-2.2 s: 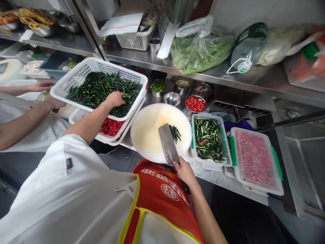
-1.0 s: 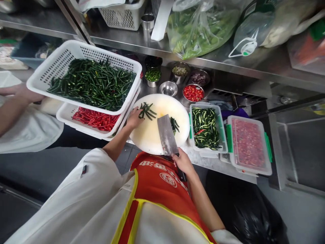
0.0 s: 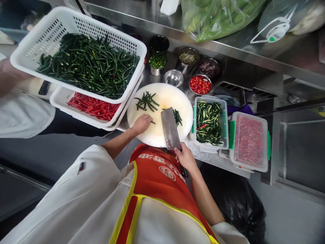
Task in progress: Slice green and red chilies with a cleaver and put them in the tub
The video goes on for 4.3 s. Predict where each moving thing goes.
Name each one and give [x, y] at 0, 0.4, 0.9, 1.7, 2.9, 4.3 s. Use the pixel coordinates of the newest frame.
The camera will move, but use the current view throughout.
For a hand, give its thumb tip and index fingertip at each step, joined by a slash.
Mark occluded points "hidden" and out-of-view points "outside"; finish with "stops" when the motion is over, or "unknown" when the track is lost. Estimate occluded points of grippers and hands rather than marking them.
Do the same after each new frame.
steel cleaver: [172, 132] [171, 132] [165, 132] [165, 136] [163, 124] [167, 131]
green chili: [152, 121] [155, 126] [154, 125] [163, 124] hidden hidden
left hand: [149, 122]/[152, 122] [153, 126]/[155, 127] [153, 125]/[154, 127] [151, 109]/[153, 110] [156, 128]/[157, 128] [155, 127]/[157, 128]
right hand: [175, 148]/[175, 147] [175, 149]/[177, 147] [177, 148]/[177, 147] [177, 152]/[177, 151] [172, 140]/[172, 139] [178, 148]/[179, 147]

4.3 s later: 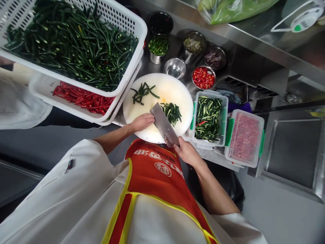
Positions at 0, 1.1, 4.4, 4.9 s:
left hand: [154, 123]/[155, 123] [152, 122]/[154, 122] [151, 130]/[151, 131] [151, 126]/[152, 127]

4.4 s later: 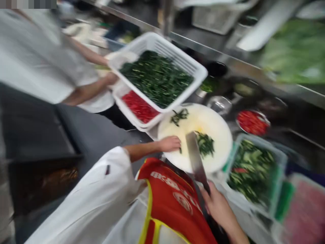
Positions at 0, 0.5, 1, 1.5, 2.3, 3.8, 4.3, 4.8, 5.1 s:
steel cleaver: hidden [194, 159] [191, 148] [190, 162] [195, 161] [201, 162] [195, 158] [190, 146] [191, 160]
green chili: [180, 148] [183, 146] [183, 147] [190, 147] hidden hidden hidden hidden hidden
green chili: hidden hidden hidden [181, 124] [181, 147] hidden hidden hidden hidden
green chili: hidden hidden hidden hidden hidden [185, 135] [182, 143] [182, 144] hidden
left hand: [182, 151]/[181, 152] [183, 147]/[183, 149] [183, 148]/[183, 150] [180, 123]/[183, 124] [180, 147]/[182, 147] [185, 135]/[186, 135] [181, 144]/[182, 146] [182, 144]/[182, 145] [187, 121]/[186, 122]

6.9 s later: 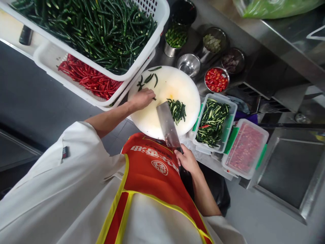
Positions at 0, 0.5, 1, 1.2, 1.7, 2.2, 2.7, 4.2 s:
steel cleaver: [169, 129] [166, 129] [167, 120] [167, 127] [171, 128] [164, 127] [164, 130] [166, 127]
green chili: [153, 98] [153, 118] [153, 118] [149, 116] hidden hidden hidden hidden
green chili: [156, 80] [156, 80] [156, 80] [155, 78] [154, 100] [150, 118] [151, 117] hidden
left hand: [153, 100]/[154, 101] [153, 120]/[154, 120] [153, 113]/[153, 114] [155, 85]/[157, 85] [151, 101]/[154, 101] [150, 117]/[151, 119] [150, 120]/[151, 120] [153, 117]/[154, 119]
right hand: [175, 150]/[175, 152] [174, 153]/[174, 154] [169, 141]/[171, 143] [173, 150]/[173, 151] [175, 149]/[175, 150] [170, 150]/[170, 152] [173, 153]/[173, 155] [172, 150]/[172, 151]

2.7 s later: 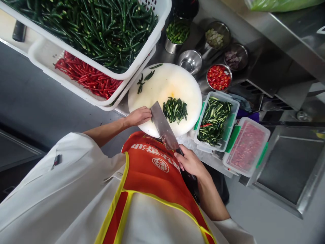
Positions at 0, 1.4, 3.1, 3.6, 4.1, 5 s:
steel cleaver: [166, 129] [167, 127] [185, 121] [174, 129] [171, 126] [164, 116]
green chili: hidden [144, 87] hidden [160, 118] stops
right hand: [175, 153]/[174, 154] [174, 150]/[173, 150] [177, 145]/[176, 144] [175, 144]/[171, 141] [174, 146]/[173, 145] [168, 139]/[168, 141]

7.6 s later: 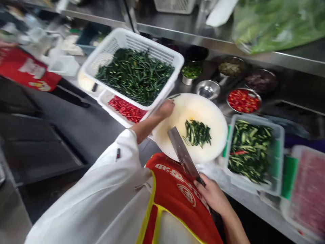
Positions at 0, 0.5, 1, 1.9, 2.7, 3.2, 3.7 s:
steel cleaver: [183, 155] [195, 151] [189, 146] [180, 139] [186, 148] [190, 142] [187, 146]
green chili: [172, 102] [172, 117] [171, 135] [173, 136] hidden hidden hidden
green chili: [169, 103] [169, 103] [169, 103] [169, 103] [168, 106] [172, 131] [175, 134]
right hand: [193, 179]/[192, 179] [195, 171]/[196, 174] unknown

